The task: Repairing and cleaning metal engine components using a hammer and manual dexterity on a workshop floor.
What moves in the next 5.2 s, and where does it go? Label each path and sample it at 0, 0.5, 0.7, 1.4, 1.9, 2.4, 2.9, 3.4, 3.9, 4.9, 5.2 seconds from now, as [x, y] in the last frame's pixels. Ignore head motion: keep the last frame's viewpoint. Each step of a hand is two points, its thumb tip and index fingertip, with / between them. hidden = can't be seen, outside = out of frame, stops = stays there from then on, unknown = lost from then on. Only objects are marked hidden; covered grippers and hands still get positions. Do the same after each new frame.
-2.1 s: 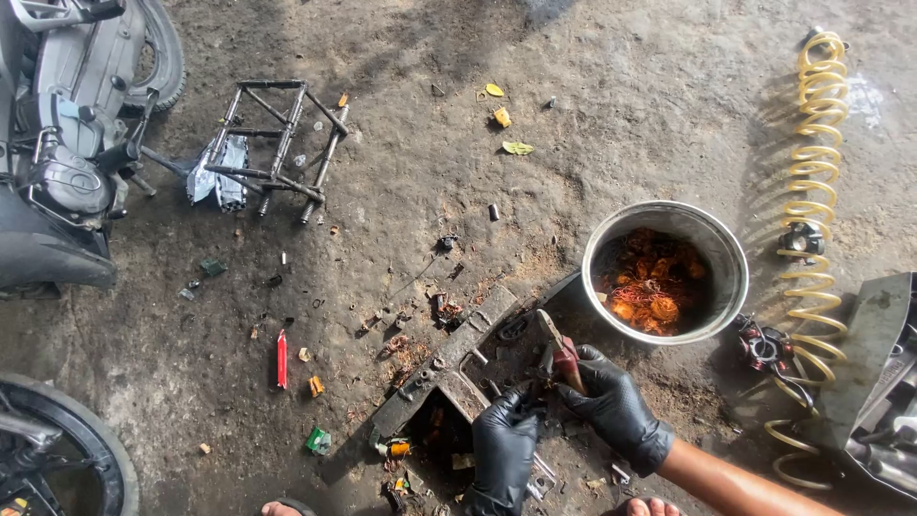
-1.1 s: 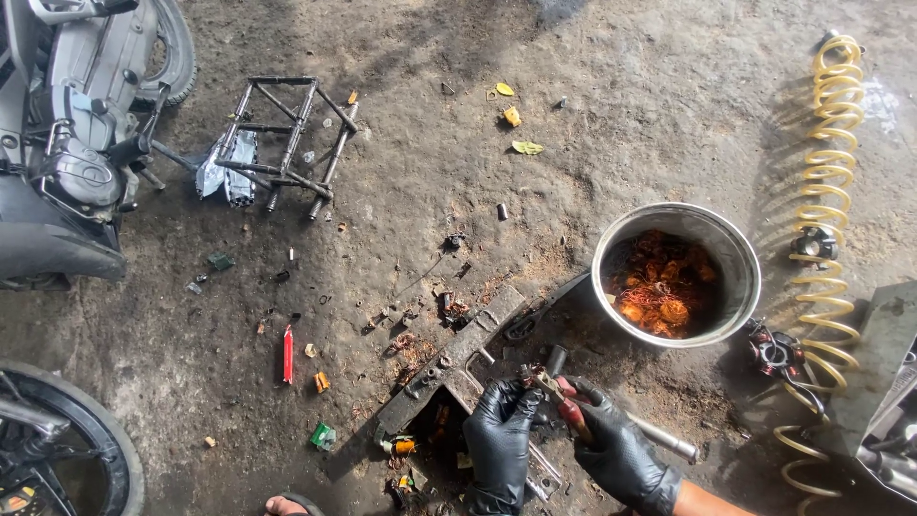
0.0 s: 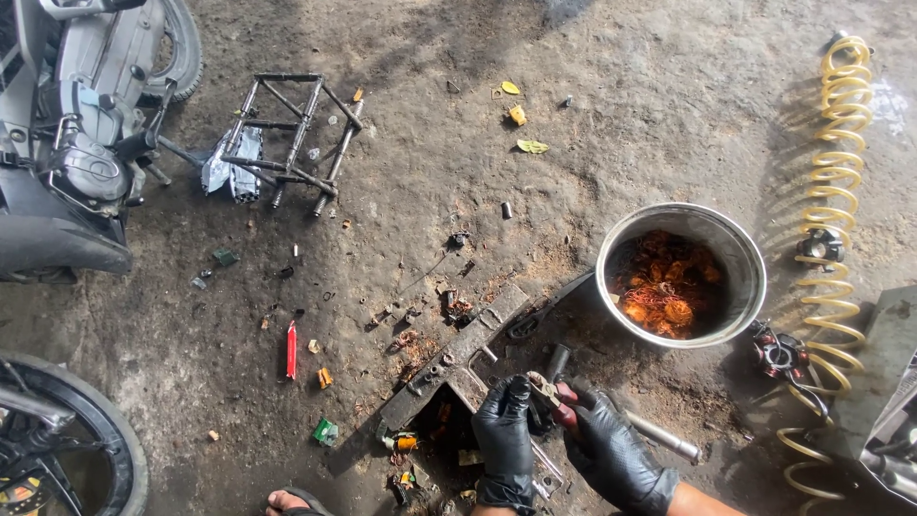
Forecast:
red-handled pliers: [559, 404] [563, 407] [571, 421] [594, 451] [582, 444] [582, 450] [573, 423] [591, 457] stops
small metal coil component: [529, 386] [531, 397] [531, 404] [544, 428] [530, 408] [521, 417] [518, 396] [519, 394] [528, 408] [537, 419] [543, 414]
copper wire strand: hidden hidden hidden hidden hidden hidden [519, 403] [529, 393] [531, 411] [538, 422] [544, 416]
left hand: [525, 382]/[532, 379] [541, 407]/[537, 411] [537, 415]/[540, 428] [532, 439]/[526, 472] [523, 404]/[520, 424] [514, 414]/[520, 437] [502, 391]/[517, 418] [502, 390]/[516, 417] [510, 400]/[531, 411] [536, 394]/[555, 403] [529, 384]/[544, 408]
right hand: [568, 393]/[562, 393] [566, 420]/[559, 407] [574, 454]/[570, 431] [611, 477]/[585, 477] [583, 473]/[571, 466] [585, 449]/[613, 497] [570, 424]/[558, 459] [559, 441]/[547, 413] [545, 420]/[538, 415] [564, 473]/[544, 419] [554, 426]/[543, 418]

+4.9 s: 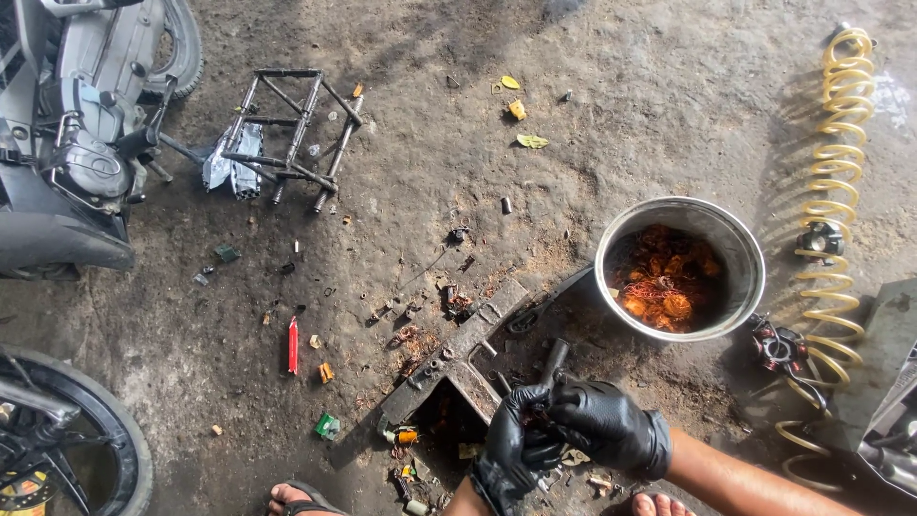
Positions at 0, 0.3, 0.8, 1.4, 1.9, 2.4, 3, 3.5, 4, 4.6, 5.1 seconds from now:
small metal coil component: [539, 414] [545, 410] [552, 403] [558, 391] [551, 389] [551, 396] [553, 398] [550, 396] [538, 375] [553, 396] [537, 402]
copper wire strand: [540, 417] [546, 412] [555, 403] [560, 393] hidden hidden hidden hidden [541, 380] [563, 398] [552, 409]
left hand: [538, 389]/[557, 398] [531, 379]/[546, 403] [563, 415]/[561, 382] [554, 397]/[553, 389] [564, 402]/[560, 392] [553, 402]/[552, 395] [553, 396]/[552, 387] [567, 416]/[565, 384] [517, 370]/[526, 366] [559, 405]/[561, 384] [537, 395]/[539, 391]
right hand: [566, 469]/[546, 415] [555, 421]/[544, 414] [570, 403]/[553, 403] [601, 397]/[577, 391] [559, 392]/[550, 384] [561, 398]/[552, 397] [564, 396]/[556, 394] [567, 399]/[558, 393] [576, 395]/[568, 360] [586, 418]/[564, 383] [579, 419]/[560, 410]

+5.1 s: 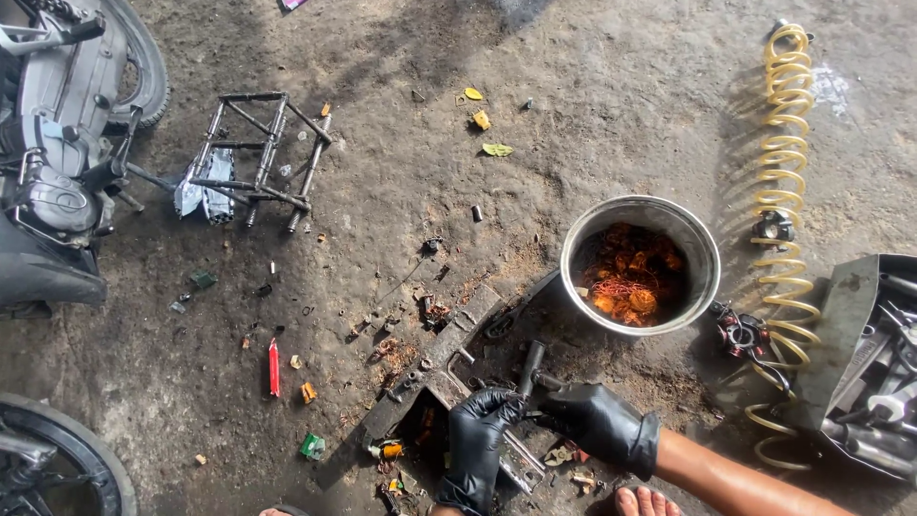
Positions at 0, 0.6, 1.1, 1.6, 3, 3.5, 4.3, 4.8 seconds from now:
small metal coil component: [517, 410] [508, 401] [515, 388] [523, 386] [516, 424] [509, 442] [502, 402] [497, 398]
copper wire strand: [533, 416] [524, 462] [525, 406] [545, 401] hidden hidden [522, 400] [526, 398]
left hand: [517, 403]/[519, 399] [480, 392]/[486, 382] [515, 389]/[519, 379] [513, 377]/[514, 369] [506, 428]/[508, 414] [494, 451]/[511, 432] [498, 413]/[502, 405] [477, 389]/[494, 389]
right hand: [560, 424]/[542, 416] [552, 471]/[530, 461] [551, 407]/[533, 380] [573, 423]/[555, 396] [536, 422]/[531, 436] [526, 441]/[525, 451] [557, 410]/[543, 389] [562, 385]/[551, 397]

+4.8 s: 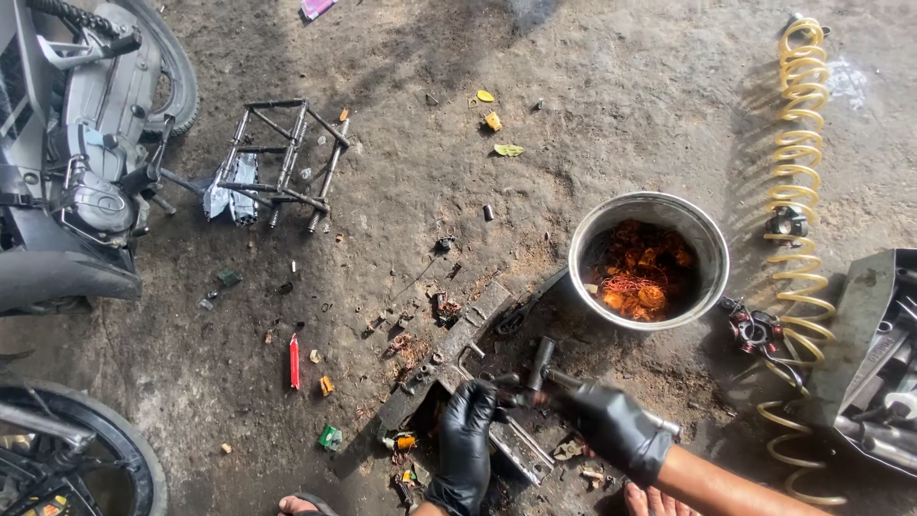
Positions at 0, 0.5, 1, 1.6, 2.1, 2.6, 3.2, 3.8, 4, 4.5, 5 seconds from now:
small metal coil component: [504, 397] [513, 399] [518, 400] [493, 390] [484, 383] [476, 374] [541, 403] [541, 394] [543, 401] [535, 410] [543, 398]
copper wire strand: [534, 398] [540, 429] [549, 415] [573, 409] [569, 386] [578, 382] [550, 400] [554, 391] hidden hidden hidden
left hand: [485, 388]/[502, 389] [492, 383]/[501, 384] [484, 378]/[493, 373] [485, 380]/[490, 382] [472, 379]/[476, 377] [454, 375]/[457, 367] [533, 414]/[532, 392] [533, 405]/[534, 391] [528, 414]/[532, 405] [536, 410]/[529, 399] [544, 414]/[538, 392]
right hand: [571, 387]/[561, 398] [566, 428]/[576, 443] [567, 416]/[564, 421] [592, 406]/[577, 390] [600, 384]/[585, 387] [590, 383]/[587, 378] [549, 409]/[539, 389] [558, 392]/[551, 387] [551, 402]/[544, 395] [543, 408]/[543, 411] [558, 402]/[551, 396]

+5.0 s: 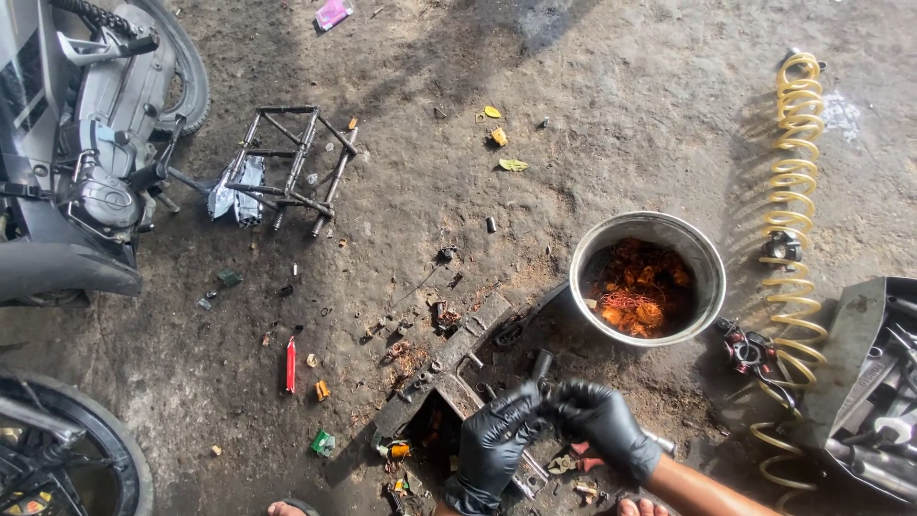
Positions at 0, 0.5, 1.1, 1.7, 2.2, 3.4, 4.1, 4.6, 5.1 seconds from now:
metal hammer: [550, 380] [550, 380] [550, 380] [550, 380] [550, 380] [566, 404] [538, 403] [536, 404] [551, 406]
small metal coil component: [540, 406] [544, 412] [512, 399] [506, 412] [501, 405] [456, 357] [452, 366] stops
thin metal punch: [490, 393] [490, 393] [490, 393] [490, 393] [490, 393] [490, 393] [492, 396] [493, 398] [411, 356]
left hand: [542, 420]/[537, 399] [557, 427]/[537, 385] [506, 402]/[509, 381] [495, 405]/[496, 388] [476, 394]/[493, 384] [449, 370]/[460, 351] [497, 401]/[493, 404] [500, 406]/[502, 407] [438, 364]/[435, 353]
right hand: [554, 410]/[548, 404] [602, 351]/[582, 341] [537, 409]/[525, 401] [521, 416]/[507, 427] [513, 424]/[496, 437] [598, 467]/[588, 420] [581, 463]/[570, 390] [586, 461]/[575, 395] [599, 433]/[594, 420]

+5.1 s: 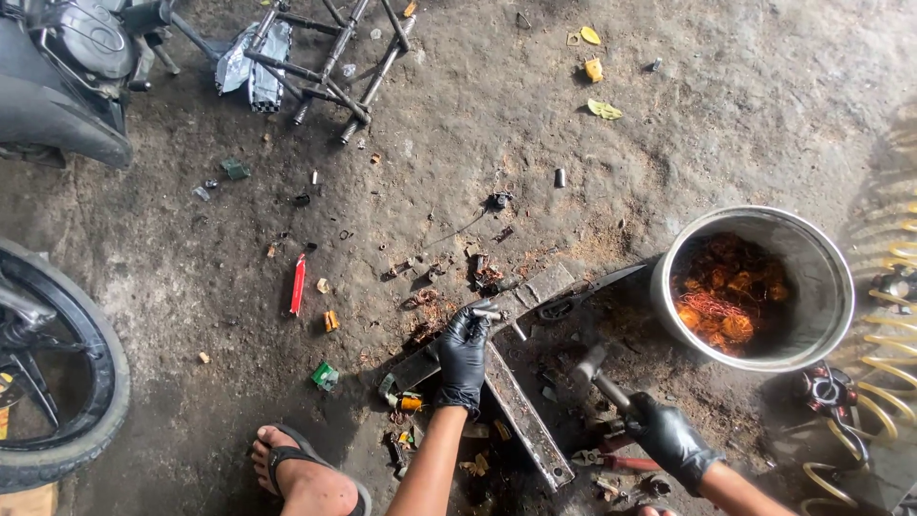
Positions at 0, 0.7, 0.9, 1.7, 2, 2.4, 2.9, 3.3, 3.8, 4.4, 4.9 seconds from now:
metal hammer: [613, 393] [617, 390] [616, 393] [596, 380] [592, 376] [583, 359] [509, 296] [495, 298] [505, 313] [499, 324] [510, 322]
left hand: [488, 317]/[487, 305] [488, 316]/[484, 301] [488, 320]/[487, 309] [489, 315]/[493, 302] [494, 319]/[491, 307] [493, 318]/[492, 308] [485, 319]/[487, 319] [491, 320]/[488, 317] [487, 321]/[491, 320] [488, 320]/[489, 323] [493, 324]/[496, 334]
right hand: [630, 416]/[626, 401] [630, 425]/[623, 413] [629, 430]/[626, 416] [609, 418]/[605, 409] [606, 424]/[604, 413] [599, 400]/[597, 399] [530, 352]/[526, 329] [525, 350]/[522, 337] [533, 332]/[527, 354] [533, 365]/[527, 327] [540, 352]/[536, 360]

